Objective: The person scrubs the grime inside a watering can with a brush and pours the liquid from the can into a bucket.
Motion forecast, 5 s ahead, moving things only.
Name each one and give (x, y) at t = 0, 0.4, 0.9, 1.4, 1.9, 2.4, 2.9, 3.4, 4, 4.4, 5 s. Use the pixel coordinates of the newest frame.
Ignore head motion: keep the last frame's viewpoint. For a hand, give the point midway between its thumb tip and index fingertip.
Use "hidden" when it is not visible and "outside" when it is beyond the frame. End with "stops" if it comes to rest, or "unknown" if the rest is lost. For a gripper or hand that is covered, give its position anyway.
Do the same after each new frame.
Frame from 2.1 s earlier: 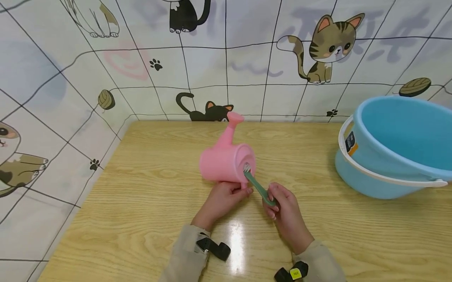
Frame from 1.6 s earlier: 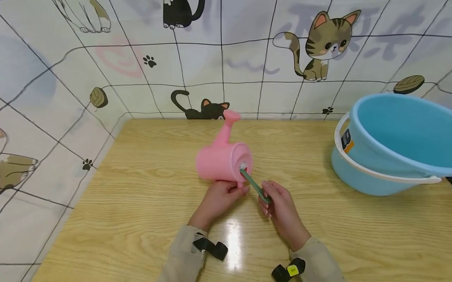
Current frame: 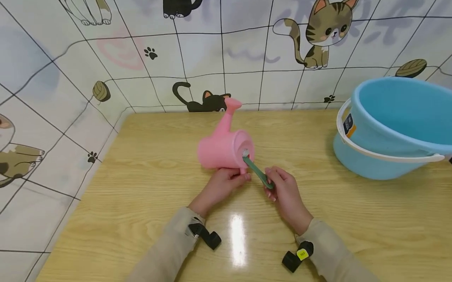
right hand: (270, 176) (274, 174) (271, 177) (269, 179) (263, 179) (267, 177) (264, 177) (279, 171) (267, 176) (275, 175) (276, 171)

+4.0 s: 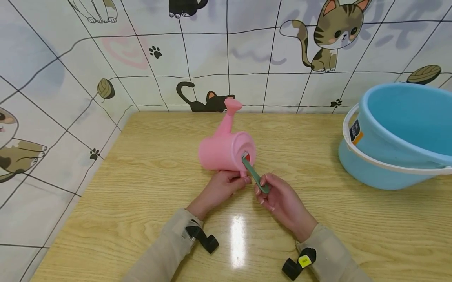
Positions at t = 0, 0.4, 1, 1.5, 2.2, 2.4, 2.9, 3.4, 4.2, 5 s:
right hand: (269, 181) (277, 180) (278, 176) (272, 178) (277, 174) (276, 175) (272, 178) (270, 181) stops

